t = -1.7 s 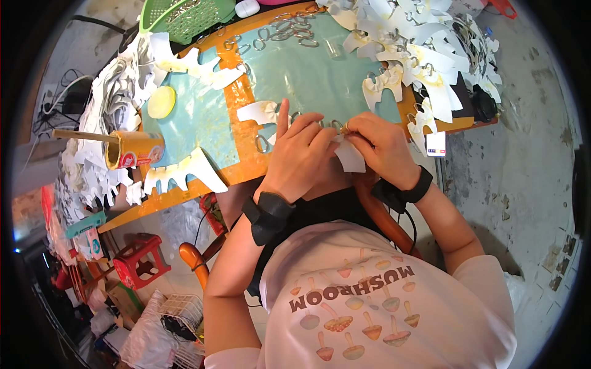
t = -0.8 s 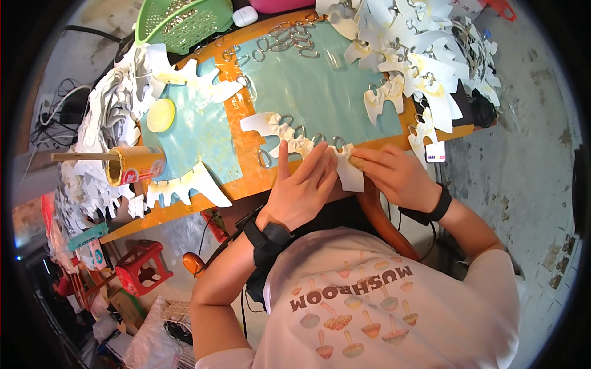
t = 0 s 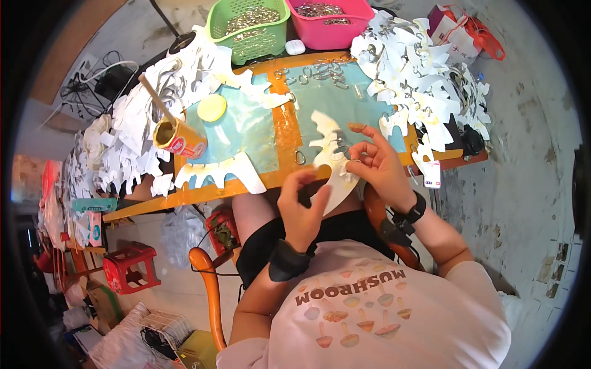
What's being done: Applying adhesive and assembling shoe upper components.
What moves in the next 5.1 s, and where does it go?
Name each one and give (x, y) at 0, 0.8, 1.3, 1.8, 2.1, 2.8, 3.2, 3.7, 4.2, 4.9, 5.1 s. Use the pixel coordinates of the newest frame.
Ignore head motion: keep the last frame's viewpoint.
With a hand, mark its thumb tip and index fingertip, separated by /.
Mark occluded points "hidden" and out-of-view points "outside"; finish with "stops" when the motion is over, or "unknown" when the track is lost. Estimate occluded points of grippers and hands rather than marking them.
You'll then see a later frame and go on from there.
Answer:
white notched shoe piece with metal rings: (332, 159) (307, 179) (306, 183) (310, 170) (303, 177) (304, 184) (316, 190) (301, 193) (313, 204) (329, 207) (314, 200)
left hand: (322, 186)/(315, 174) (313, 206)/(294, 214) (300, 208)/(300, 214) (299, 212)/(310, 204) (313, 205)/(314, 194) (311, 214)/(313, 196) (306, 216)/(311, 211) (304, 219)/(306, 216) (297, 218)/(308, 216) (308, 221)/(318, 215) (299, 212)/(302, 217)
right hand: (349, 167)/(350, 129) (312, 190)/(319, 200) (312, 188)/(320, 202) (318, 174)/(321, 181) (315, 174)/(315, 185) (317, 178)/(308, 186) (350, 219)/(347, 212) (308, 211)/(306, 201) (306, 192)/(297, 202) (334, 214)/(307, 195) (312, 216)/(298, 208)

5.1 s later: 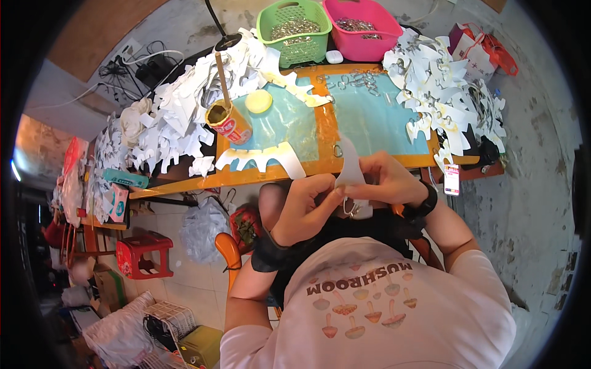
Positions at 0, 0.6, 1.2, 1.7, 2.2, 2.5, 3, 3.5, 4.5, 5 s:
white notched shoe piece with metal rings: (354, 181) (346, 190) (353, 174) (351, 184) (339, 181) (349, 186) (339, 182) (347, 179) (341, 187) (344, 159)
left hand: (340, 191)/(341, 197) (321, 179)/(333, 191) (344, 178)/(340, 181) (345, 179)/(341, 177) (331, 168)/(333, 166) (323, 172)/(324, 172) (335, 176)/(338, 177) (343, 183)/(336, 189) (341, 170)/(337, 162) (321, 171)/(317, 155)
right hand: (352, 192)/(339, 187) (356, 181)/(340, 181) (357, 170)/(344, 170) (355, 157)/(341, 158) (355, 167)/(345, 160) (353, 166)/(346, 169) (361, 162)/(347, 162) (346, 158)/(357, 173) (350, 165)/(332, 152) (363, 142)/(334, 146)

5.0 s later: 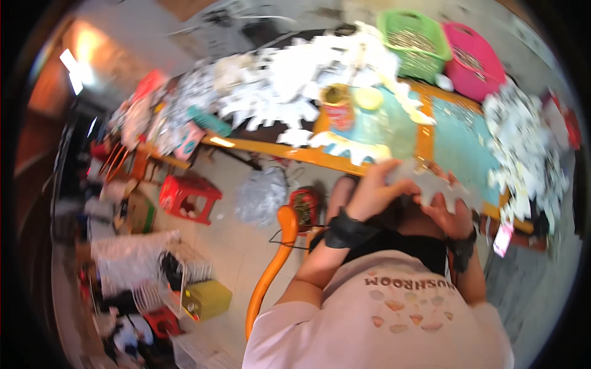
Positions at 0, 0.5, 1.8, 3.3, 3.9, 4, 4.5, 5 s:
white notched shoe piece with metal rings: (432, 183) (433, 184) (435, 190) (450, 185) (525, 129) (516, 116) hidden hidden
white notched shoe piece with yellow glue: (403, 95) (403, 95) (403, 95) (403, 95) (403, 95) (403, 95) (402, 96) (412, 113)
left hand: (411, 185)/(411, 169) (399, 181)/(401, 165) (404, 184)/(408, 184) (415, 199)/(411, 199) (422, 202)/(420, 197) (421, 204)/(420, 198) (420, 196)/(418, 191) (425, 160)/(429, 158)
right hand: (453, 173)/(425, 166) (454, 182)/(446, 164) (474, 170)/(453, 162) (476, 171)/(458, 145) (540, 131)/(549, 125) (515, 116)/(525, 109) (423, 125)/(428, 119) (426, 137)/(424, 132)

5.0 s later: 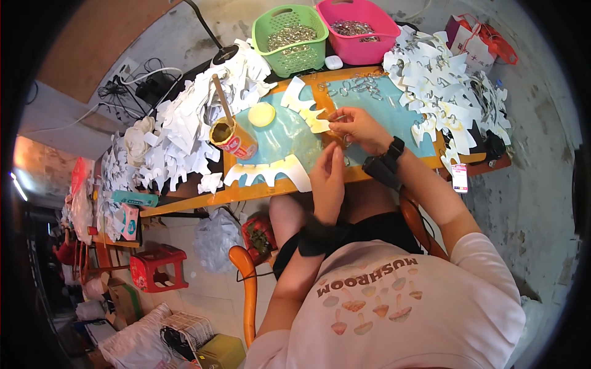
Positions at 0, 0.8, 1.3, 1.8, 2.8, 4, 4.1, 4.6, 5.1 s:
white notched shoe piece with yellow glue: (306, 110) (374, 108) (346, 163) (372, 168) (365, 156) (364, 160) (364, 161) (361, 157) (393, 155)
metal D-ring: hidden (394, 138) (393, 137) (393, 146) (386, 106) (362, 137) (360, 139) (370, 129) (381, 144)
left hand: (336, 150)/(340, 145) (352, 115)/(349, 101) (312, 160)/(310, 157) (352, 154)/(351, 144) (344, 136)/(344, 130) (342, 139)/(344, 133) (342, 141)/(345, 132) (367, 143)/(350, 128) (380, 153)/(369, 145)
right hand: (331, 126)/(328, 121) (395, 142)/(386, 129) (396, 138)/(393, 120) (392, 138)/(388, 107) (391, 114)/(382, 109) (365, 137)/(363, 131) (363, 140)/(362, 134) (380, 139)/(378, 130) (390, 144)/(388, 139)

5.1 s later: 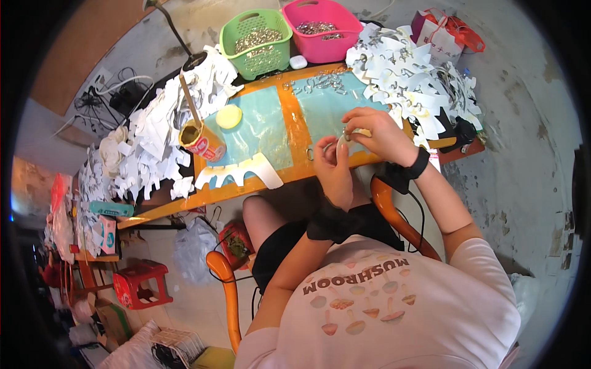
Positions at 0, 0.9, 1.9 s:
metal D-ring: (346, 135) (332, 149) (328, 155)
left hand: (345, 144)/(335, 137) (333, 156)/(319, 154) (328, 162)/(320, 143)
right hand: (355, 134)/(353, 129) (339, 152)/(337, 147) (334, 158)/(333, 153)

